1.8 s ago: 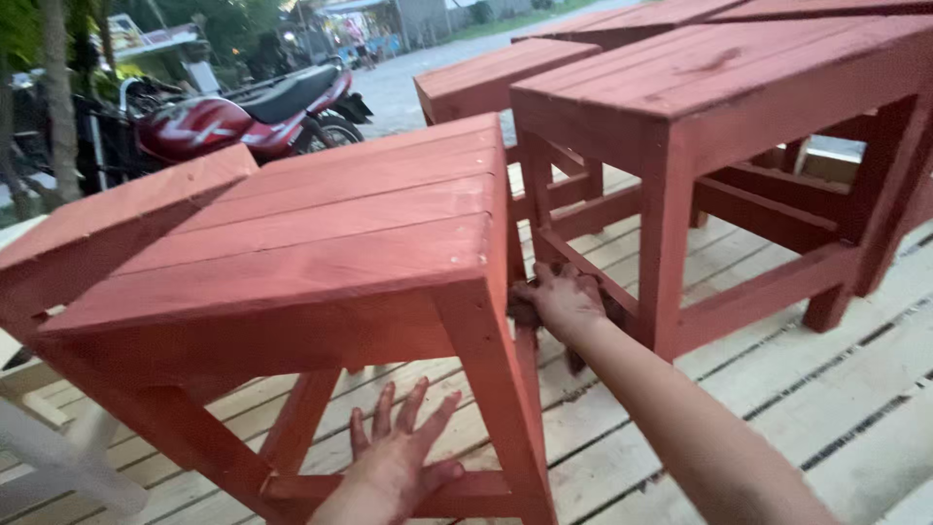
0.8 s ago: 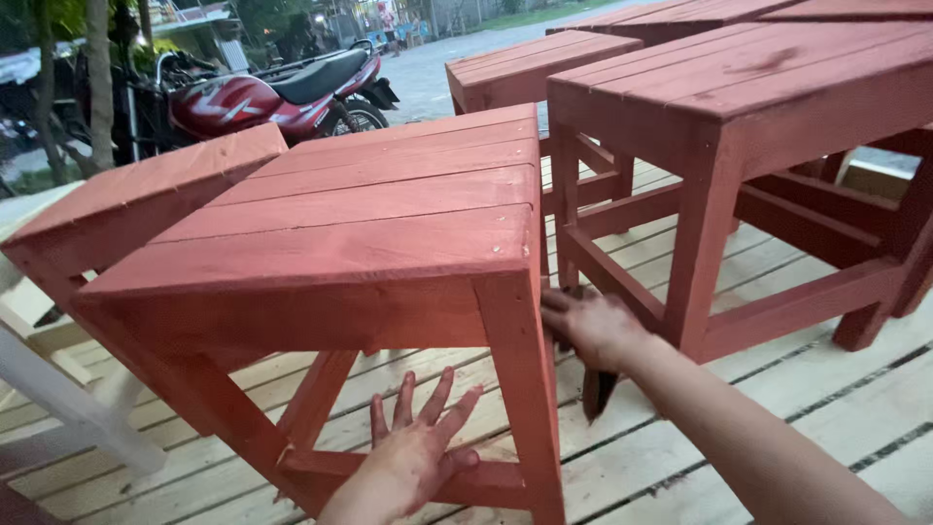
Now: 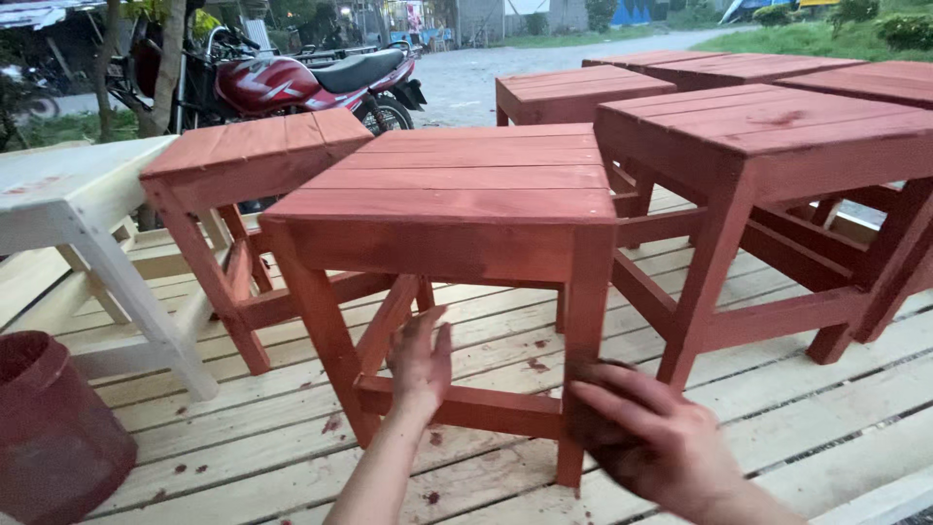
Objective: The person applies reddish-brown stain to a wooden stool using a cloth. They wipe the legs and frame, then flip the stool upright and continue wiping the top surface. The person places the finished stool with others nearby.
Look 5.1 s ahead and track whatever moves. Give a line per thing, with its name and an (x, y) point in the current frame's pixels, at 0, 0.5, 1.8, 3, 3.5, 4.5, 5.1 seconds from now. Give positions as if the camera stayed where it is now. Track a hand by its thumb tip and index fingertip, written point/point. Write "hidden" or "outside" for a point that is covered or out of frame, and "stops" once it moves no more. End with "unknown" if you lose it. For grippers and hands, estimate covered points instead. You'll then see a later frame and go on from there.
red-stained wooden stool: (455, 233) (476, 233) (563, 219) (552, 249) stops
brown staining cloth: (612, 430) (411, 392) (596, 368) (505, 332) (467, 150) (219, 69) (10, 142)
left hand: (454, 314)/(445, 296) (335, 365)/(329, 352) (365, 355)/(362, 341) (323, 225)/(326, 233) (247, 123)/(246, 119) (154, 201)/(156, 198) (24, 283)/(26, 279)
right hand: (604, 446)/(578, 389) (420, 417)/(403, 370) (604, 386)/(568, 337) (545, 331)/(524, 326) (526, 208)/(500, 213) (314, 145)/(322, 163) (129, 201)/(184, 206)

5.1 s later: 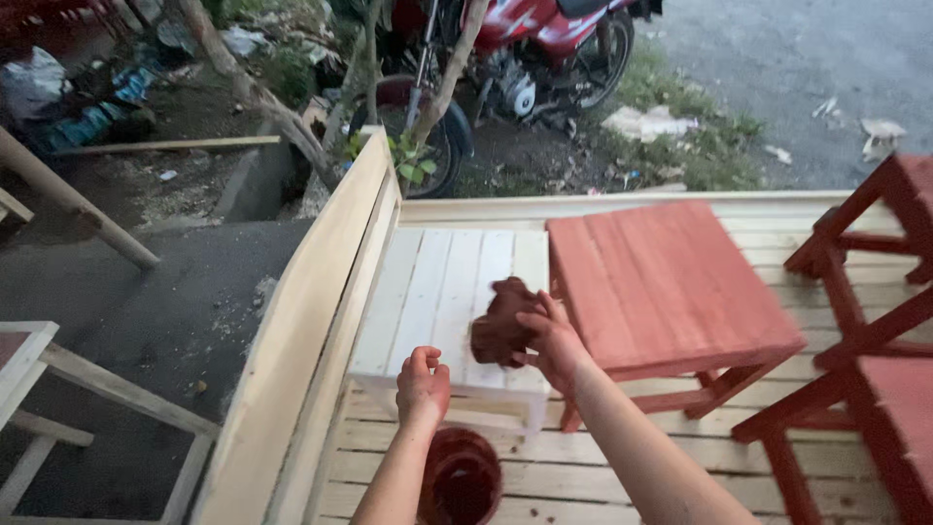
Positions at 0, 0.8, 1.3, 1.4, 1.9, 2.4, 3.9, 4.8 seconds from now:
brown staining cloth: (504, 324) (481, 330) stops
stained plastic bucket: (459, 478) (465, 490) (537, 494) (572, 486) (745, 366) (698, 242) (711, 239) (711, 239)
pale unstained wooden stool: (452, 321) (452, 321) (452, 321) (452, 321) (452, 321) (452, 321) (463, 339) (462, 426)
left hand: (443, 364)/(435, 351) (442, 374)/(440, 383) (522, 384)/(519, 389) (548, 379)/(542, 379) (618, 293)/(594, 275) (535, 288)/(515, 274) (403, 320)/(375, 312) (374, 413)/(339, 430)
right hand: (526, 318)/(540, 296) (483, 465)/(500, 445) (570, 480)/(568, 459) (616, 475)/(605, 450) (847, 336)/(825, 330) (751, 221)/(755, 222) (555, 336)/(562, 333) (572, 422)/(566, 397)

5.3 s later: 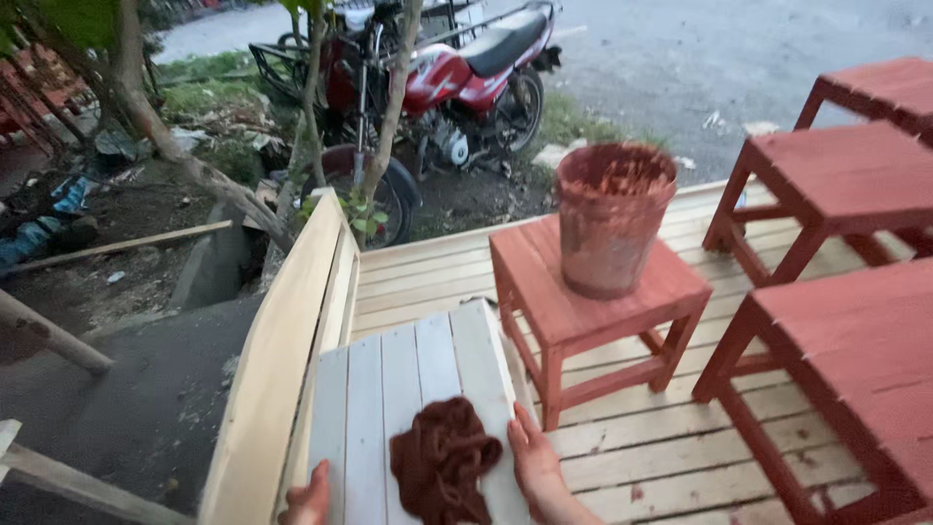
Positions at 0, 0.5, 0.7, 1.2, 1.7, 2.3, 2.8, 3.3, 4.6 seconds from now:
brown staining cloth: (443, 459) (443, 459) (443, 459) (443, 459) (443, 459) (443, 459) (813, 479) (741, 365) (744, 301)
pale unstained wooden stool: (415, 430) (460, 403) (464, 418) (480, 468) (554, 490) (633, 457) stops
left hand: (329, 425)/(307, 449) (366, 401)/(355, 409) (367, 418)/(367, 426) (378, 468)/(369, 480) (449, 493)/(436, 509) (548, 452)/(503, 432) (593, 431)/(559, 391) (603, 435)/(569, 391) (640, 407)/(615, 364)
right hand: (511, 410)/(514, 393) (553, 376)/(543, 375) (562, 393)/(556, 385) (584, 437)/(577, 424) (666, 450)/(651, 433) (743, 419)/(745, 402) (676, 473)/(663, 420) (654, 361)/(654, 323) (675, 345)/(679, 332)

